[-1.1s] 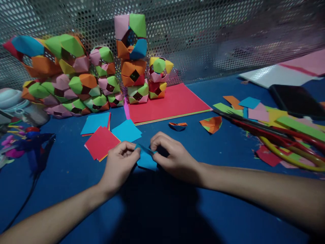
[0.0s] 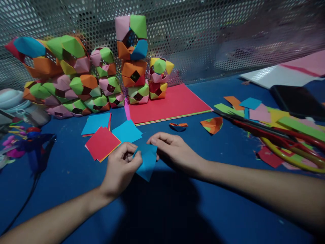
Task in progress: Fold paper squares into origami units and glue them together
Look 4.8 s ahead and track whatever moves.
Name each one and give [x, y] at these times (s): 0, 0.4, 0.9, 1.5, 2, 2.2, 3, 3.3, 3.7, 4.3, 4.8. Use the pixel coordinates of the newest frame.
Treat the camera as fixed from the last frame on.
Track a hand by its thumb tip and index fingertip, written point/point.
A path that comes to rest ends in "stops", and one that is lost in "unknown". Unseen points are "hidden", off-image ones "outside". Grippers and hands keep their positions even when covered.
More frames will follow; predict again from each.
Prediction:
blue origami paper unit: [147, 161] [146, 165] [149, 166] [147, 164] [149, 163] [150, 165] [150, 161] [148, 159] [145, 149] [146, 155] [146, 155]
left hand: [141, 152]/[139, 156] [142, 153]/[140, 157] [143, 154]/[142, 157] [144, 151]/[141, 155] [145, 152]/[142, 155] [146, 153]/[144, 156] [142, 157]/[142, 159] [141, 154]/[139, 155] [140, 149]/[132, 151] [148, 156]/[143, 153] [148, 154]/[142, 152]
right hand: [150, 140]/[150, 146] [145, 154]/[144, 154] [145, 158]/[152, 153] [146, 156]/[148, 154] [148, 153]/[152, 155] [149, 152]/[154, 155] [152, 150]/[152, 155] [152, 150]/[151, 154] [148, 157]/[150, 145] [151, 161]/[153, 159] [150, 153]/[147, 149]

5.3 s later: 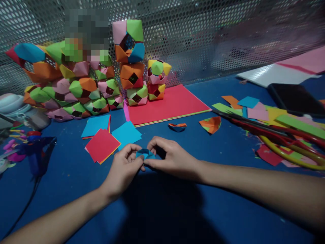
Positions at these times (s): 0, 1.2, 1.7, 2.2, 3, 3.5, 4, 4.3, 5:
blue origami paper unit: [146, 155] [147, 158] [144, 160] [147, 164] [143, 160] [143, 161] [157, 127] [158, 125] [158, 125]
left hand: [147, 155]/[144, 152] [148, 158]/[144, 154] [147, 157]/[142, 156] [145, 162]/[146, 161] [141, 155]/[138, 154] [142, 158]/[141, 157] [144, 156]/[146, 157] [144, 157]/[147, 164] [125, 150]/[129, 144]
right hand: [147, 159]/[151, 155] [151, 151]/[148, 156] [148, 158]/[146, 156] [148, 157]/[149, 160] [147, 155]/[149, 155] [147, 158]/[149, 160] [162, 124]/[161, 122] [156, 144]/[148, 140] [147, 163]/[138, 155]

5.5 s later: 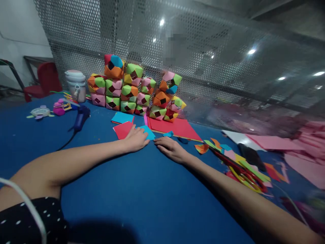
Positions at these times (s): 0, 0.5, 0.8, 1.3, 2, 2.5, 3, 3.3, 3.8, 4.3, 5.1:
red paper square: hidden hidden hidden hidden [137, 126] [154, 146] [159, 148] [159, 143] [160, 147] [159, 150] [160, 154]
left hand: [151, 141]/[146, 139] [144, 128]/[144, 126] [134, 119]/[128, 117] [139, 129]/[135, 126] [136, 115]/[132, 118] [152, 128]/[147, 132] [158, 141]/[155, 138] [155, 143]/[154, 132] [155, 147]/[155, 135] [155, 141]/[155, 131] [151, 150]/[157, 150]
right hand: [159, 147]/[154, 145] [165, 142]/[166, 145] [166, 141]/[167, 145] [166, 142]/[167, 146] [168, 140]/[167, 143] [161, 143]/[162, 140] [163, 143]/[161, 137] [168, 139]/[166, 131] [167, 146]/[165, 138] [165, 148]/[167, 147] [166, 152]/[164, 149]

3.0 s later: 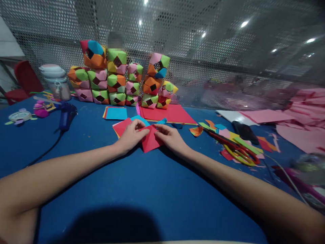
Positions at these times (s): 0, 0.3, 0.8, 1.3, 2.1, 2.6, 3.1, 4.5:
red paper square: [151, 138] [151, 133] [152, 137] [151, 140] [152, 144] [154, 148] [152, 148] [156, 148]
left hand: [149, 131]/[145, 129] [146, 134]/[145, 122] [147, 138]/[146, 125] [146, 132]/[145, 122] [143, 142]/[149, 140] [144, 142]/[150, 144] [139, 142]/[146, 144] [153, 149]/[147, 151]
right hand: [154, 133]/[152, 127] [159, 127]/[156, 120] [159, 135]/[156, 127] [157, 137]/[159, 136] [159, 141]/[157, 139] [162, 148]/[158, 146] [163, 153]/[158, 153] [163, 154]/[158, 154]

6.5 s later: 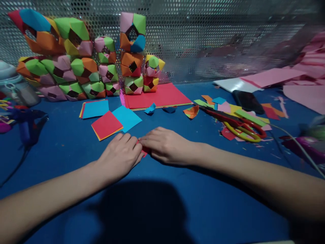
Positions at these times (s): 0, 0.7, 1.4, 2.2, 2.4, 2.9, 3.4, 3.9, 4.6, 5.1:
red paper square: [144, 151] [147, 152] [139, 138] [144, 136] [145, 144] [144, 150] [144, 151] [144, 150] [141, 123] [145, 114]
left hand: [143, 152]/[137, 149] [145, 158]/[139, 138] [135, 138]/[136, 137] [134, 135]/[135, 135] [133, 141]/[136, 140] [133, 142]/[140, 141] [131, 144]/[136, 145] [129, 144]/[137, 142] [118, 119]/[117, 123] [123, 132]/[127, 122]

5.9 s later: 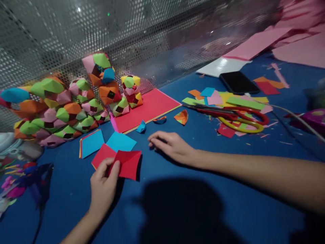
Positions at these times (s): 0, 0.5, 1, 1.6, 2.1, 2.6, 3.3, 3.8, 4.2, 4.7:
red paper square: [127, 164] [126, 159] [138, 165] [143, 171] [145, 176] [148, 178] [146, 179] [146, 180] stops
left hand: [119, 163]/[119, 164] [121, 163]/[119, 161] [132, 165]/[129, 163] [137, 168]/[131, 164] [137, 167]/[134, 159] [141, 170]/[139, 158] [143, 173]/[144, 171] [143, 173]/[143, 173] [141, 171]/[145, 172] [145, 174]/[146, 172]
right hand: [154, 142]/[148, 144] [149, 147]/[155, 151] [148, 167]/[150, 168] [146, 166]/[146, 166] [146, 166]/[144, 168] [145, 167]/[149, 165] [147, 174]/[147, 171] [148, 170]/[146, 173] [149, 170]/[142, 176] [148, 172]/[143, 176]

